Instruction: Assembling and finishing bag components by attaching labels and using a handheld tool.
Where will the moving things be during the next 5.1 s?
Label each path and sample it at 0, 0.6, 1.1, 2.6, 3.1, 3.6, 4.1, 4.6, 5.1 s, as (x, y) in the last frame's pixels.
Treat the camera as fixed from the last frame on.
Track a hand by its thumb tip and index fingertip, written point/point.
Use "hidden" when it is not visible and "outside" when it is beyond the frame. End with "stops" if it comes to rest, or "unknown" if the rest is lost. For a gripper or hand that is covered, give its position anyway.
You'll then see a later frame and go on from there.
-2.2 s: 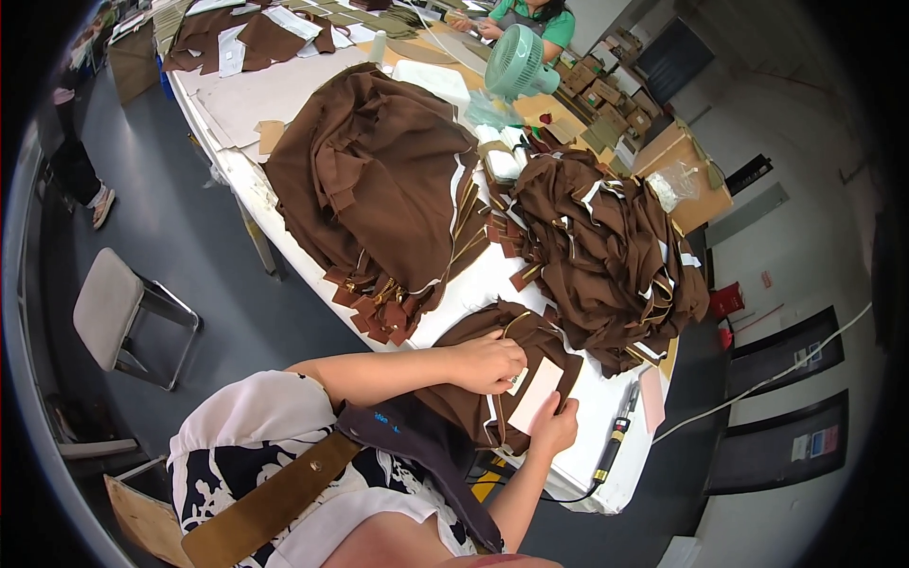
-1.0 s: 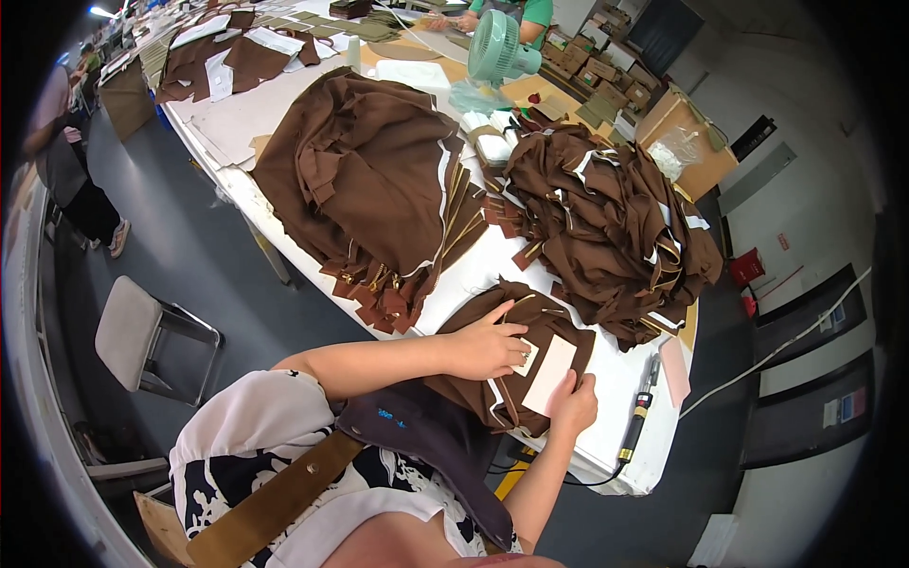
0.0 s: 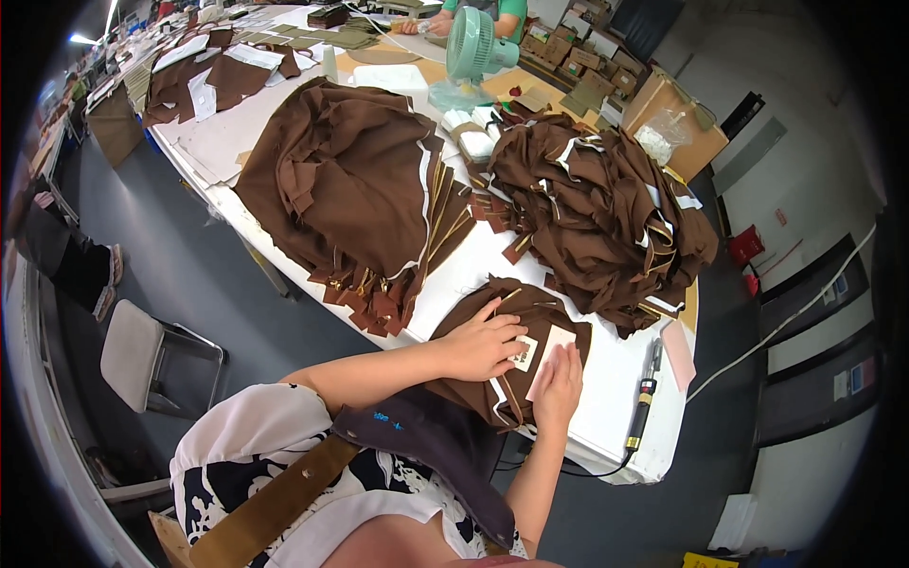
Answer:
left hand: (509, 366)/(522, 351) (479, 241)/(465, 207) (497, 358)/(496, 351) (500, 347)/(502, 334) (507, 362)/(524, 338) (509, 363)/(523, 340) (509, 362)/(524, 339) (510, 364)/(525, 342) (523, 370)/(535, 349)
right hand: (549, 367)/(560, 348) (549, 366)/(557, 346) (547, 362)/(568, 341) (558, 322)/(562, 305) (561, 336)/(565, 324) (562, 337)/(562, 325) (563, 336)/(562, 326) (564, 338)/(563, 328) (577, 340)/(577, 329)

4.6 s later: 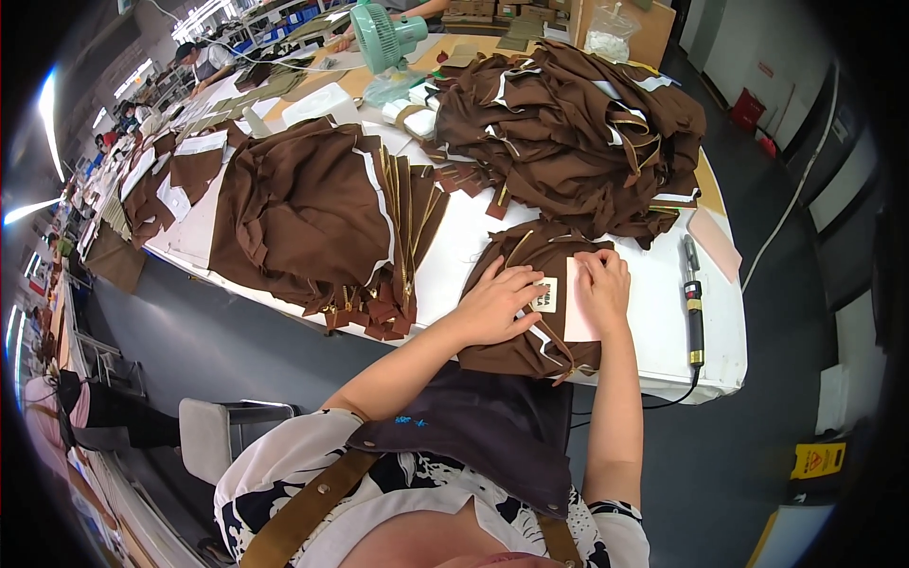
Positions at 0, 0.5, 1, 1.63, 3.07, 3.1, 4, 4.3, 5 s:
black and yellow corded mini iron: (693, 300) (693, 300) (693, 300) (693, 300) (693, 298) (694, 299) (577, 377) (571, 366) (581, 321)
left hand: (535, 317)/(543, 288) (552, 317)/(557, 292) (548, 317)/(552, 289) (543, 317)/(547, 288) (537, 328)/(541, 313) (537, 330)/(541, 315) (527, 361)/(536, 335) stops
right hand: (585, 269)/(580, 259) (600, 266)/(596, 255) (593, 260)/(590, 251) (589, 261)/(587, 253) (689, 333)/(707, 318) (688, 335)/(706, 320) (576, 423)/(598, 400) (569, 414)/(595, 397) (584, 356)/(602, 361)

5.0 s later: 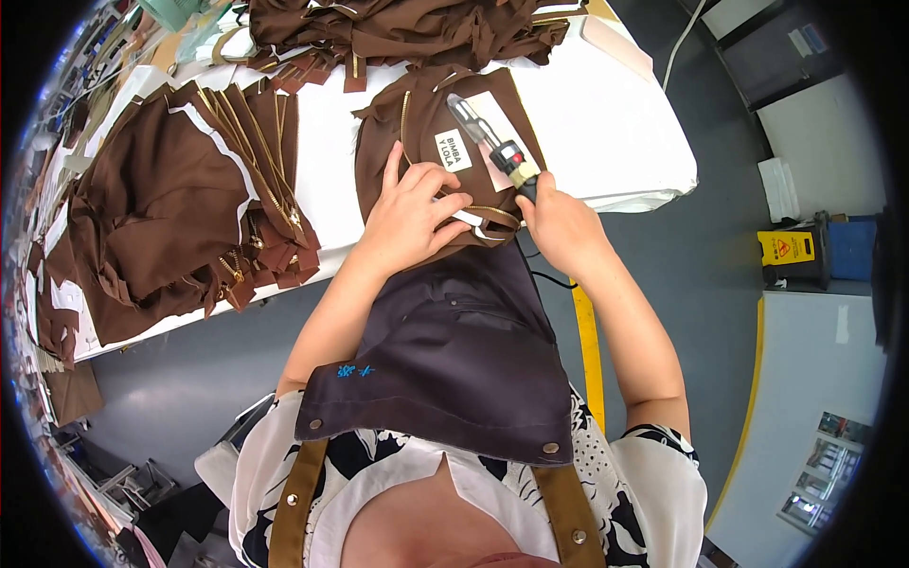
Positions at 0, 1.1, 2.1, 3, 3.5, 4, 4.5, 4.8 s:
brown zippered bag lining: (445, 162) (445, 162) (445, 162) (445, 162) (450, 167) (444, 160) (378, 91) (118, 167)
black and yellow corded mini iron: (511, 159) (537, 233) (499, 144) (582, 240) (629, 68) (621, 84) stops
left hand: (462, 228)/(464, 203) (457, 224)/(463, 203) (459, 226)/(464, 203) (457, 221)/(460, 198) (428, 189)/(421, 159) (405, 147)/(383, 141) (298, 18)/(291, 17) (60, 160)/(57, 154)
right hand: (523, 198)/(546, 197) (543, 278)/(564, 270) (514, 184)/(535, 183) (610, 279)/(628, 263) (626, 102)/(642, 98) (510, 129)/(511, 111) (530, 77)/(512, 70) (507, 91)/(508, 88)

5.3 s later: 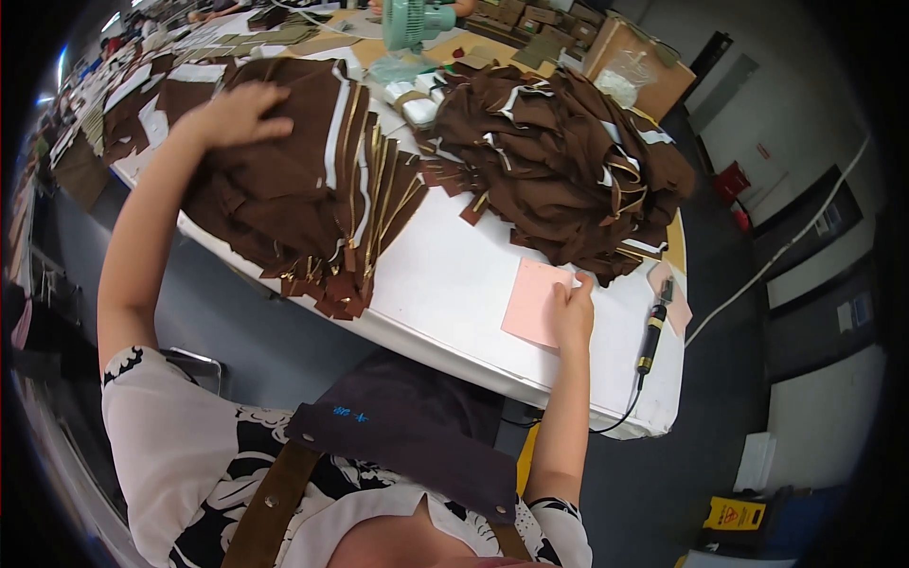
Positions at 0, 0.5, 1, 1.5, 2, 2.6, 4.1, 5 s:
brown zippered bag lining: hidden (655, 158) (655, 156) (668, 184) (634, 125) (625, 103) (492, 318) (445, 305)
left hand: (277, 132)/(282, 89) (283, 182)/(280, 136) (254, 147)/(257, 116) (446, 393)/(468, 370) (469, 343)/(474, 329) (500, 316)/(503, 271) (470, 275)/(497, 244) (472, 307)/(492, 290)
right hand: (558, 289)/(578, 280) (643, 157)/(654, 159) (643, 156)/(651, 163) (681, 183)/(685, 187) (697, 111)/(696, 116) (685, 77)/(680, 75) (556, 329)/(558, 297) (514, 322)/(540, 316)

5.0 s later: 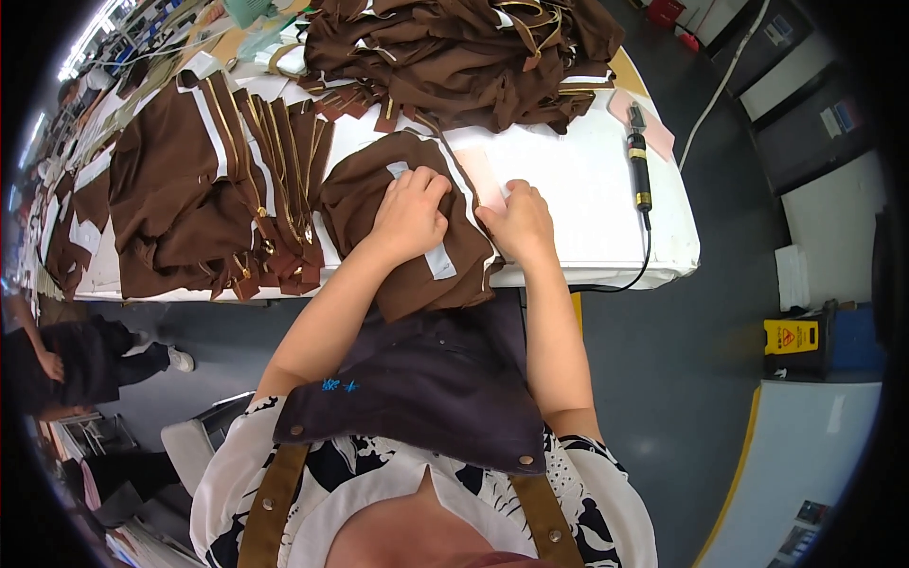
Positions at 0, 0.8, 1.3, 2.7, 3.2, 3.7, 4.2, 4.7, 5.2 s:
pale pink card: (480, 179) (537, 212) (514, 239) (455, 220) (484, 223) (543, 215) (549, 208) stops
brown zippered bag lining: (405, 224) (413, 225) (404, 227) (396, 228) (429, 229) (424, 228) (398, 206) (374, 208) (416, 215)
left hand: (433, 214)/(445, 188) (445, 199)/(447, 189) (438, 197)/(436, 192) (320, 151)/(323, 134) (387, 191)/(364, 184) (398, 174)/(387, 157) (260, 142)/(268, 122) (429, 6)/outside (439, 215)/(412, 207)
right hand: (486, 210)/(511, 193) (569, 210)/(562, 220) (526, 227)/(527, 237) (466, 213)/(483, 217) (499, 211)/(511, 223) (540, 178)/(567, 145) (497, 86)/(483, 83) (467, 220)/(460, 282) (510, 227)/(498, 221)

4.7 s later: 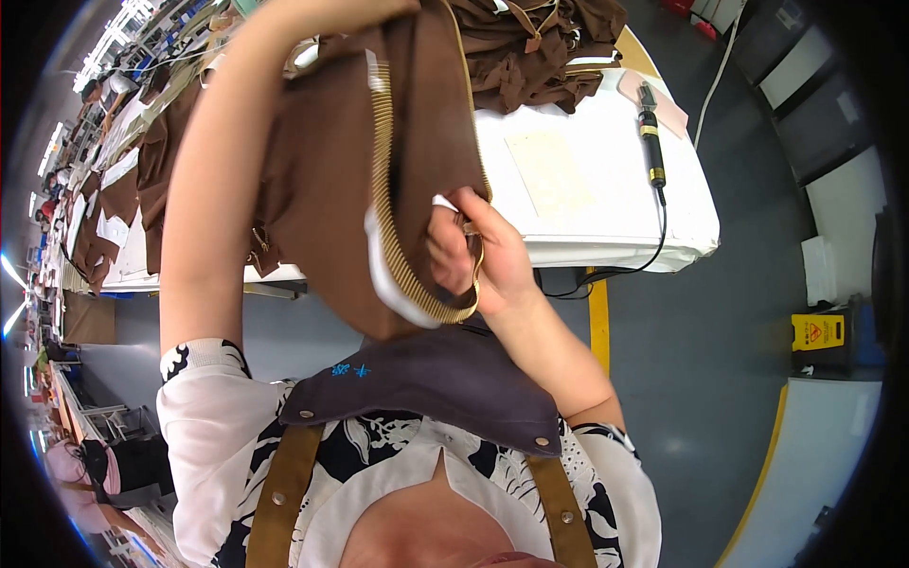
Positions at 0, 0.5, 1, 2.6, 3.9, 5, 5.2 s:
pale pink card: (550, 172) (550, 172) (550, 172) (496, 174) (493, 165) (481, 169) (480, 165)
brown zippered bag lining: (376, 177) (427, 194) (438, 199) (433, 207) (453, 189) stops
left hand: outside (449, 193)/(424, 187) (446, 188)/(444, 161) (435, 206)/(427, 151) (464, 198)/(461, 147) (452, 199)/(451, 186) (454, 194)/(454, 184)
right hand: (466, 186)/(460, 244) (520, 203)/(509, 199) (541, 196)/(589, 162) (520, 162)/(525, 159) (535, 163)/(534, 148) (526, 177)/(518, 157) (529, 176)/(522, 156)

